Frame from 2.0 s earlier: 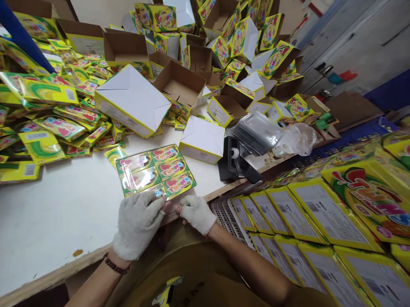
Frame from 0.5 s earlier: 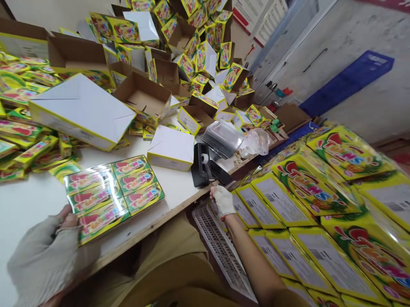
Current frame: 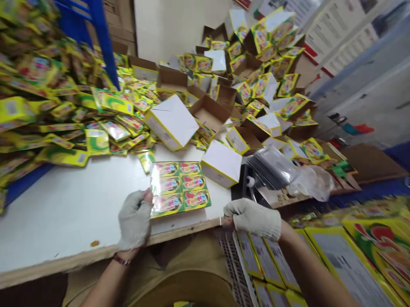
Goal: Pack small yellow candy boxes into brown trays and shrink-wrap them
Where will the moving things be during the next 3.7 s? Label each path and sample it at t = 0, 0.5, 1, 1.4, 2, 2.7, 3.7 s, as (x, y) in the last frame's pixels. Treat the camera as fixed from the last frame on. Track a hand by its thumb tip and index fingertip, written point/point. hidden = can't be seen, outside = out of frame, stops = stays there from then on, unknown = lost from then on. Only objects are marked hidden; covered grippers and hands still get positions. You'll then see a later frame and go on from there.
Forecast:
filled candy tray in clear plastic wrap: (179, 188) (167, 199) (169, 196) (166, 195) (150, 206) (149, 207) (153, 207)
left hand: (151, 193)/(150, 193) (146, 195)/(150, 197) (148, 198)/(136, 203) (147, 198)/(138, 203) (114, 202)/(131, 200) (89, 209)/(94, 221) outside
right hand: (227, 222)/(234, 228) (147, 182)/(146, 190) (122, 175)/(132, 176) (134, 179)/(137, 177) (100, 188)/(127, 185) (109, 194)/(131, 186) (123, 193)/(138, 187)

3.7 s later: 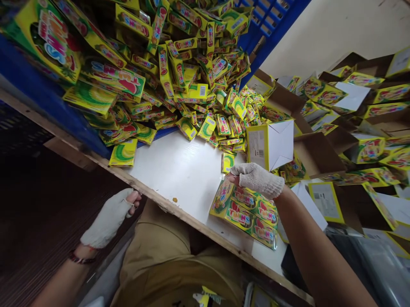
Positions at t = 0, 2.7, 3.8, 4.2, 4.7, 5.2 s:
filled candy tray in clear plastic wrap: (247, 211) (243, 202) (247, 204) (248, 205) (245, 207) (245, 210)
left hand: (140, 193)/(138, 201) (243, 166)/(238, 174) (235, 174)/(231, 173) (225, 200)/(233, 191) (221, 199)/(225, 202) (222, 199)/(224, 192)
right hand: (228, 182)/(237, 184) (268, 170)/(266, 168) (241, 160)/(242, 150) (240, 160)/(239, 152) (228, 176)/(234, 179) (217, 177)/(221, 176)

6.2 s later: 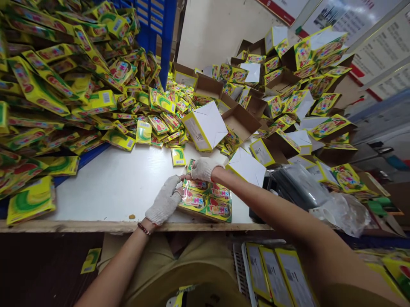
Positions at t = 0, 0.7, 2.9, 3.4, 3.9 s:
filled candy tray in clear plastic wrap: (206, 196) (208, 191) hidden (172, 175) (173, 176)
left hand: (181, 188)/(185, 177) (194, 185)/(191, 182) unknown
right hand: (184, 179)/(194, 176) (206, 170)/(204, 165) (272, 220)/(272, 228) (245, 224)/(251, 234) (194, 192)/(202, 198)

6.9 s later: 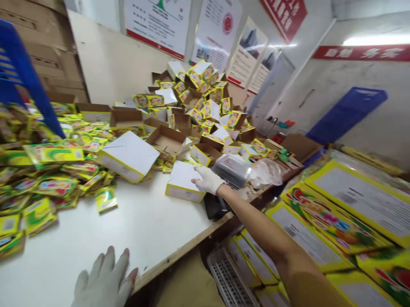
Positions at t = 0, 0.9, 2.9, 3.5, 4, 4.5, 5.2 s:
yellow cardboard tray with white base and brown interior: (186, 181) (151, 243) (120, 254) (120, 254) (120, 254) (120, 253) (144, 238)
stack of small yellow candy boxes: hidden hidden (159, 195) (103, 253) (105, 258) (180, 219) (126, 270)
right hand: (193, 180)/(193, 169) (166, 247)/(154, 236) (163, 190)/(155, 194) (112, 255)/(105, 235) (112, 261)/(115, 241) (183, 229)/(180, 209) (112, 275)/(121, 265)

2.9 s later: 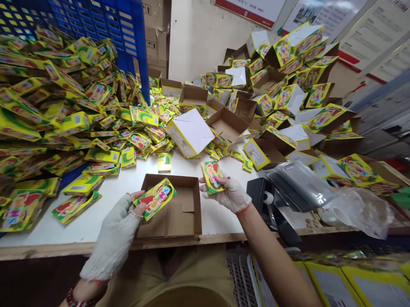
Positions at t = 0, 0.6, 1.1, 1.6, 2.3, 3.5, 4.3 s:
yellow cardboard tray with white base and brown interior: (170, 209) (170, 209) (170, 209) (167, 207) (187, 206) (192, 210) (192, 210)
stack of small yellow candy boxes: (213, 177) (167, 204) (169, 211) (218, 206) (170, 223) (177, 227) (177, 227)
stack of small yellow candy boxes: hidden hidden hidden hidden hidden (137, 187) (108, 213)
left hand: (150, 198)/(146, 192) (86, 208)/(83, 199) (145, 222)/(151, 183) (140, 196)/(140, 185) (155, 206)/(158, 195) (120, 190)/(135, 184) (96, 216)/(90, 193)
right hand: (218, 174)/(207, 174) (169, 211)/(164, 190) (170, 218)/(172, 200) (219, 216)/(220, 196) (161, 220)/(167, 216) unknown

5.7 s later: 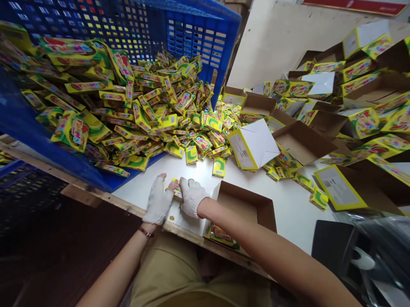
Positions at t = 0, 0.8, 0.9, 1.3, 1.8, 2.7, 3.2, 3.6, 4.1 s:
stack of small yellow candy boxes: (176, 188) (222, 208) (221, 209) (223, 212) (226, 214) stops
stack of small yellow candy boxes: hidden hidden hidden (193, 152) (207, 170) (195, 170) (192, 181) (192, 187) (192, 181)
right hand: (181, 205)/(180, 180) (225, 199)/(228, 209) (223, 201)/(225, 209) (227, 199)/(225, 199) (215, 173)/(212, 168) (202, 171)/(199, 168) (199, 183)/(196, 178) (198, 186)/(194, 181) (200, 188)/(198, 162)

